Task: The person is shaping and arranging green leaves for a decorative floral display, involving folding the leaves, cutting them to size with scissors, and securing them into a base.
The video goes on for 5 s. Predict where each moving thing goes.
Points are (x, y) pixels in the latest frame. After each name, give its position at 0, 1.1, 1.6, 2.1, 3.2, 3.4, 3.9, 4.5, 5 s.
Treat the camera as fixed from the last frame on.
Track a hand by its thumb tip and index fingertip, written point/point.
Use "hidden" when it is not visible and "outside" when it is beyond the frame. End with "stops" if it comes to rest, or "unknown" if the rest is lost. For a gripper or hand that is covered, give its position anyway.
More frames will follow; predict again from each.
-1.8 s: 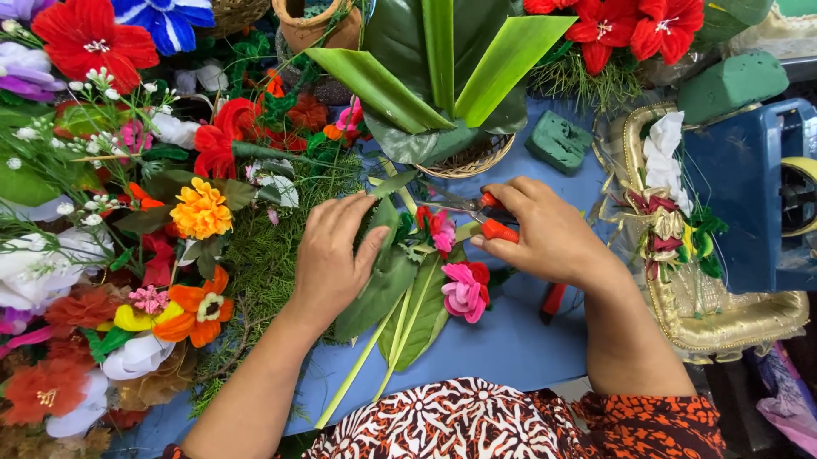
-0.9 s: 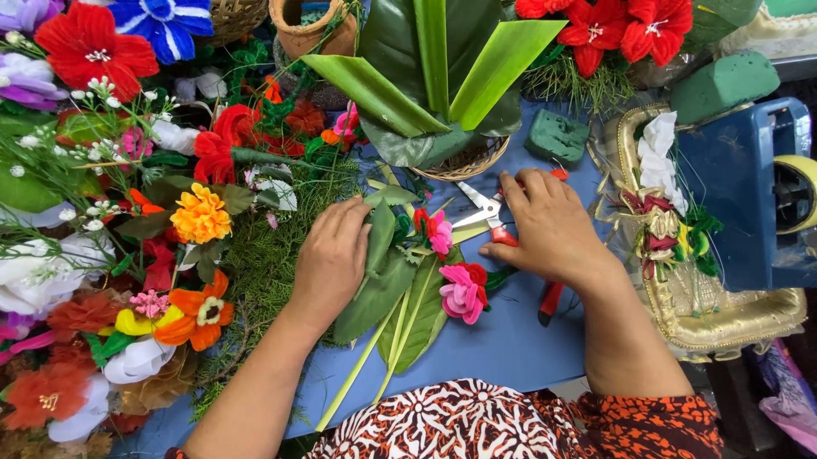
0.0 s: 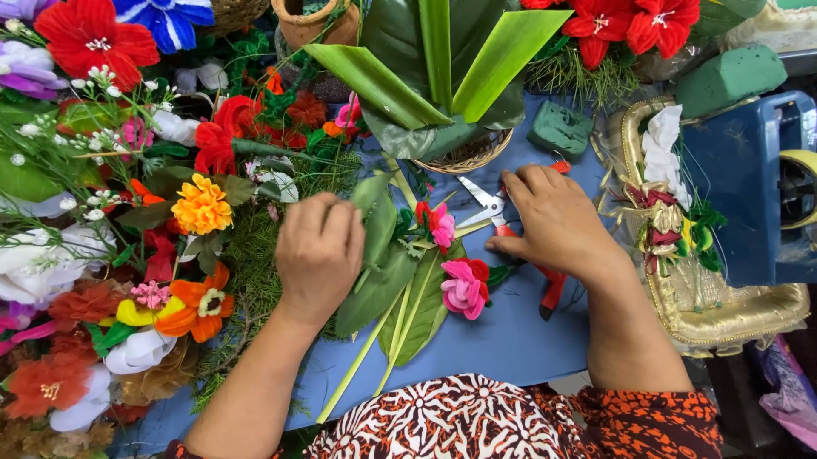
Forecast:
red-handled scissors: (497, 208) (478, 217) (498, 213) (501, 206) stops
broad green leaf with stem: (378, 227) (335, 192) (340, 192) (352, 197) (527, 142) (520, 140) (525, 146) (471, 179) (465, 216)
left hand: (356, 214)/(351, 215) (343, 208)/(318, 173) (347, 207)/(326, 174) (353, 215)/(345, 190) (433, 188)/(428, 154) (441, 193)/(432, 154) (442, 197)/(430, 148) (414, 180)/(421, 181) (436, 209)/(433, 204)
right hand: (492, 242)/(505, 175) (479, 252)/(481, 195) (497, 248)/(507, 187) (488, 216)/(486, 183) (500, 157)/(508, 150) (499, 153)/(502, 147) (500, 159)/(512, 146) (456, 206)/(451, 181) (464, 228)/(458, 201)

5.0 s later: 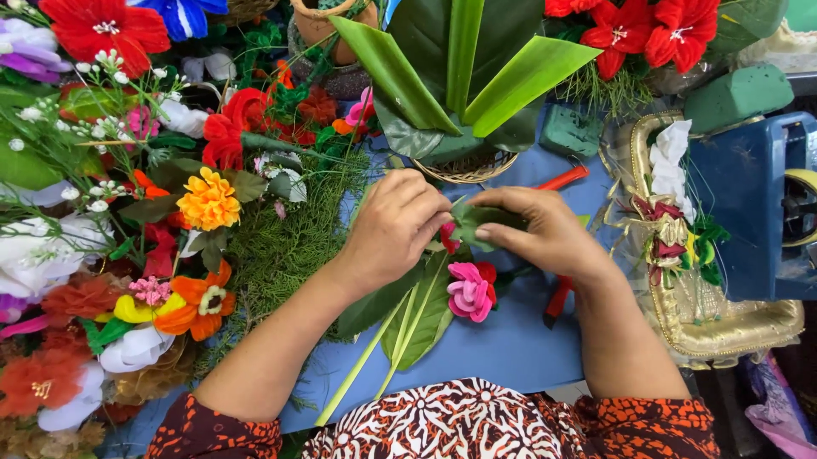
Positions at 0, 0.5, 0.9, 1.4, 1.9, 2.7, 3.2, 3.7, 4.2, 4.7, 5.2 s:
red-handled scissors: (531, 195) (531, 195) (531, 195) (531, 195) (531, 195) (531, 195) (524, 214) (556, 212) (561, 235) (509, 237) (506, 245)
broad green leaf with stem: (477, 222) (515, 172) (522, 162) (514, 154) (527, 155) (459, 202) (461, 212) (459, 213) (464, 227) (471, 247) (475, 253)
left hand: (449, 214)/(446, 209) (420, 183)/(424, 149) (449, 201)/(441, 147) (470, 195)/(450, 145) (452, 177)/(446, 153) (440, 176)/(450, 173) (443, 181)/(453, 176) (439, 181)/(450, 177) (453, 197)/(452, 195) (460, 205)/(464, 208) (465, 212)/(469, 215)
right hand: (475, 234)/(469, 206) (513, 168)/(512, 155) (520, 163)/(518, 141) (511, 157)/(509, 132) (525, 160)/(526, 139) (527, 238)/(551, 170) (532, 253)/(540, 178) (566, 251)/(579, 215) (568, 270)/(580, 244) (515, 276)/(513, 237) (505, 279)/(511, 240)

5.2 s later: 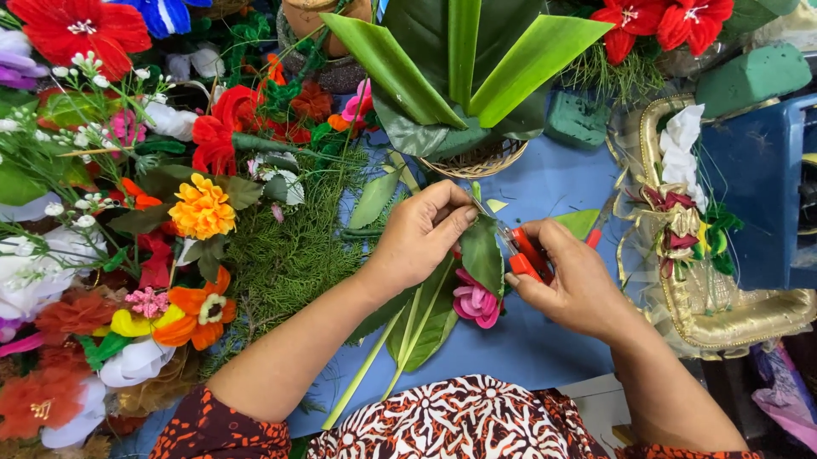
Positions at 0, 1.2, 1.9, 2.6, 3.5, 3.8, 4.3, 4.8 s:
red-handled scissors: (516, 247) (518, 278) (535, 198) (509, 199) stops
broad green leaf with stem: (481, 251) (491, 275) (490, 229) (480, 211) (498, 151) (496, 144) (494, 145) (493, 150)
left hand: (470, 210)/(473, 212) (481, 233)/(485, 236) (455, 195)/(461, 191) (460, 191)/(462, 186) (480, 211)/(462, 153) (481, 212)/(464, 155) (481, 213)/(463, 157) (482, 212)/(462, 161)
right hand: (512, 276)/(517, 236) (512, 306)/(517, 283) (514, 232)/(572, 207) (481, 217)/(477, 181) (504, 142)/(501, 123) (506, 140)/(502, 115) (502, 136)/(496, 117) (502, 138)/(497, 127)

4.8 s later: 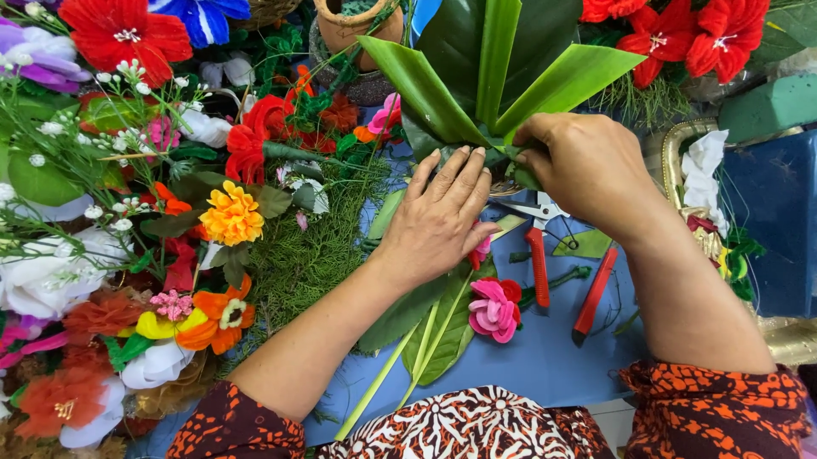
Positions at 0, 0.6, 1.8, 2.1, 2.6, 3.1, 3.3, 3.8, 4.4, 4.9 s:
broad green leaf with stem: (517, 166) (513, 164) (512, 164) (510, 164) (508, 165) (503, 164) (503, 162) (506, 163) (502, 160) (499, 156)
left hand: (504, 226)/(487, 175) (500, 226)/(483, 181) (496, 222)/(483, 181) (495, 222)/(482, 183) (495, 225)/(482, 186) (495, 223)/(481, 187) (489, 214)/(479, 186) (477, 187)/(472, 188) stops
right hand: (527, 154)/(522, 143) (517, 153)/(515, 143) (520, 159)/(519, 152) (518, 157)/(517, 147) (512, 156)/(514, 151) (507, 150)/(517, 153) (505, 151)/(512, 144) (515, 157)/(525, 150) (508, 156)/(520, 149) (500, 153)/(516, 147)

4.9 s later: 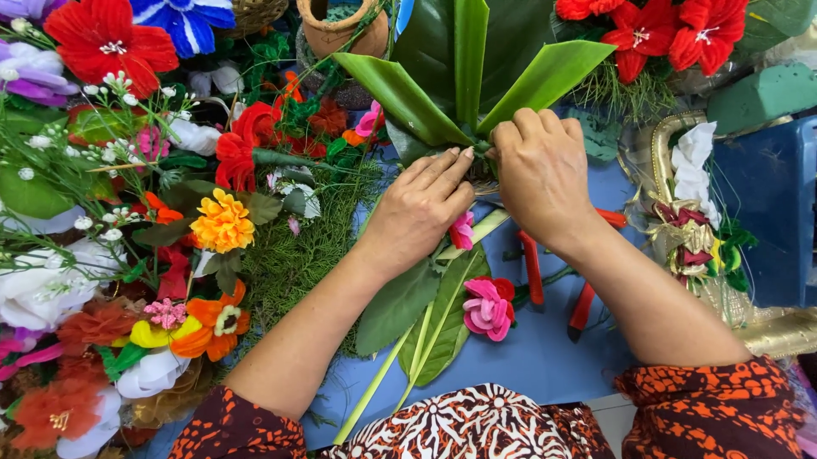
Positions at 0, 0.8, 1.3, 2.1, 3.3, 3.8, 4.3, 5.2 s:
broad green leaf with stem: (489, 156) (484, 150) (521, 161) stops
left hand: (468, 186)/(466, 188) (466, 183)/(465, 186) (463, 181)/(465, 180) (438, 159)/(440, 101) (389, 209)/(399, 175) (417, 221)/(425, 182) (405, 214)/(414, 213) (391, 207)/(400, 205)
right hand: (490, 153)/(505, 146) (486, 152)/(500, 139) (567, 130)/(570, 124) (569, 154)/(576, 141) (599, 160)/(597, 148) (693, 139)/(690, 126) (689, 139)/(685, 134) (645, 200)/(701, 157)

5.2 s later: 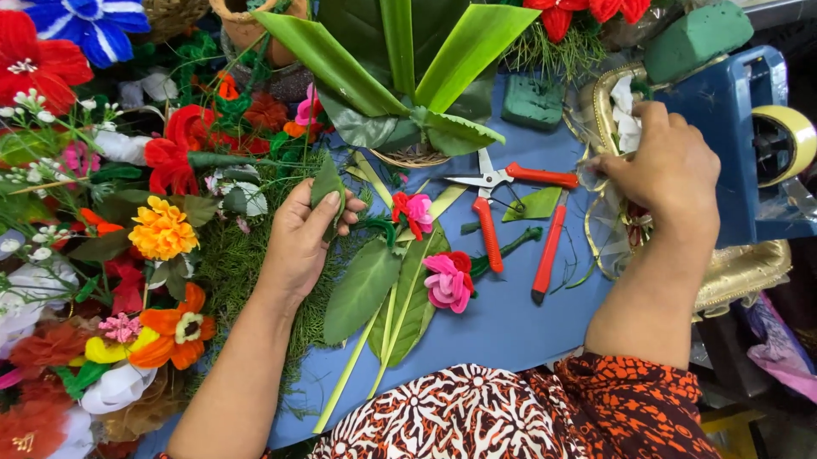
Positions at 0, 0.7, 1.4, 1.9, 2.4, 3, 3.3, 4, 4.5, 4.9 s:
white fabric flower: (625, 112) (625, 112) (625, 112) (633, 106) (683, 99) (663, 119) (642, 128) (613, 61) (599, 67) (608, 38)
right hand: (591, 159)/(640, 110) (597, 138)/(615, 119) (647, 158)/(671, 123) (627, 134)/(646, 111) (719, 115)/(711, 108) (682, 108)/(676, 105) (644, 139)/(660, 119) (618, 68)/(613, 56) (613, 73)/(625, 51) (569, 101)/(601, 107)

